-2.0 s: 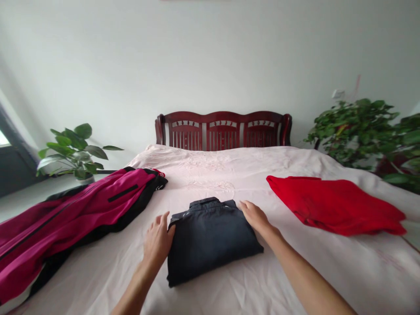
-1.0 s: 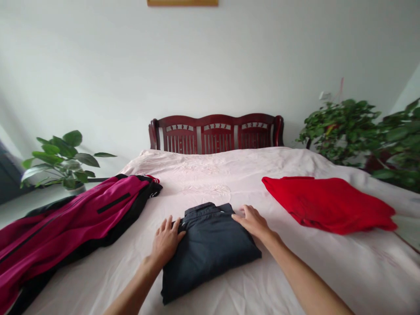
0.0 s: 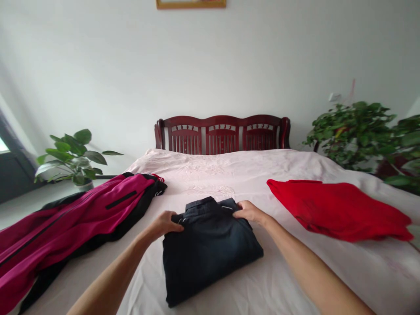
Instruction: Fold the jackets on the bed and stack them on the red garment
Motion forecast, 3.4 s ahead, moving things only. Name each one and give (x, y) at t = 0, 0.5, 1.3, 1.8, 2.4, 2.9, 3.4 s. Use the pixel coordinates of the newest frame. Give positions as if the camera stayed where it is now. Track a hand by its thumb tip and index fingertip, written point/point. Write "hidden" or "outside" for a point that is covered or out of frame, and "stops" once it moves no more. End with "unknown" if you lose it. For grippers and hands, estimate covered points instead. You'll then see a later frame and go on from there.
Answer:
dark navy jacket: (210, 247) (209, 231) stops
left hand: (183, 227)/(180, 223) (175, 244)/(182, 245) (199, 233)/(198, 218) (183, 231)/(175, 220) (183, 230)/(175, 218) (181, 231)/(179, 218) (194, 239)/(199, 225)
right hand: (235, 215)/(232, 213) (250, 231)/(243, 229) (222, 224)/(222, 210) (235, 222)/(245, 212) (233, 219)/(239, 209) (234, 216)/(232, 219) (226, 217)/(227, 202)

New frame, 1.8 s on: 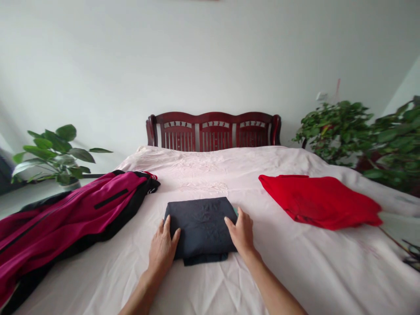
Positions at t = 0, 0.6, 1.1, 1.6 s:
left hand: (177, 227)/(169, 216) (177, 227)/(169, 215) (175, 227)/(173, 214) (188, 235)/(193, 220)
right hand: (228, 216)/(238, 207) (226, 213)/(232, 204) (228, 210)/(225, 213) (219, 212)/(220, 198)

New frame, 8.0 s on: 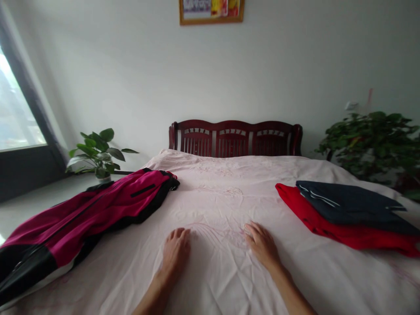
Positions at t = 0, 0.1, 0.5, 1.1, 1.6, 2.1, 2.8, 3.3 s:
left hand: (185, 242)/(190, 232) (179, 237)/(180, 227) stops

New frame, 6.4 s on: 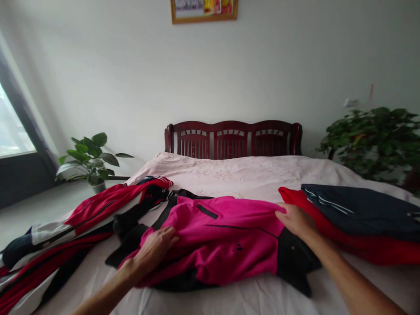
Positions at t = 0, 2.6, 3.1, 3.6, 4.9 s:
left hand: (185, 244)/(180, 251) (163, 226)/(160, 222) (151, 223)/(150, 221) (135, 252)/(141, 245) (186, 199)/(184, 196)
right hand: (277, 213)/(272, 210) (277, 215)/(278, 213) (250, 254)/(239, 248) outside (247, 225)/(248, 215)

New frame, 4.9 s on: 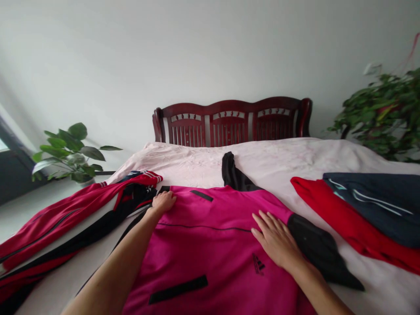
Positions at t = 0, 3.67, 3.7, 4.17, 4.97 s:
pink and black jacket: (213, 245) (212, 246) (213, 247) (212, 257) (210, 271)
left hand: (177, 198)/(174, 194) (94, 290)/(93, 278) (95, 292)/(96, 282) (90, 288)/(93, 280) (122, 290)/(137, 270)
right hand: (254, 230)/(254, 215) outside outside outside/(234, 298) outside

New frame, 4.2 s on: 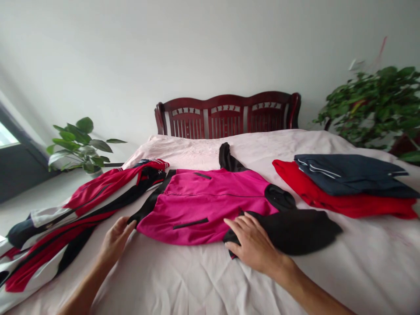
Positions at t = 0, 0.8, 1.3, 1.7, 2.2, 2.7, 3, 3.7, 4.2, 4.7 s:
pink and black jacket: (211, 205) (210, 212) (211, 213) (207, 214) (209, 213) (210, 214) (209, 215) (210, 214) stops
left hand: (138, 221)/(136, 221) (156, 223)/(163, 216) (157, 230)/(160, 231) (210, 252)/(220, 237) (233, 274)/(251, 274) (264, 244)/(259, 253) (255, 249)/(255, 240) (249, 245)/(247, 238) (247, 246)/(245, 238) (239, 255)/(249, 258)
right hand: (231, 240)/(225, 222) (244, 277)/(229, 265) (264, 243)/(263, 249) (289, 213)/(285, 209) (288, 209)/(284, 207) (280, 230)/(275, 233) (279, 233)/(274, 233) (291, 249)/(279, 246) (332, 283)/(299, 267) (304, 198)/(287, 205)

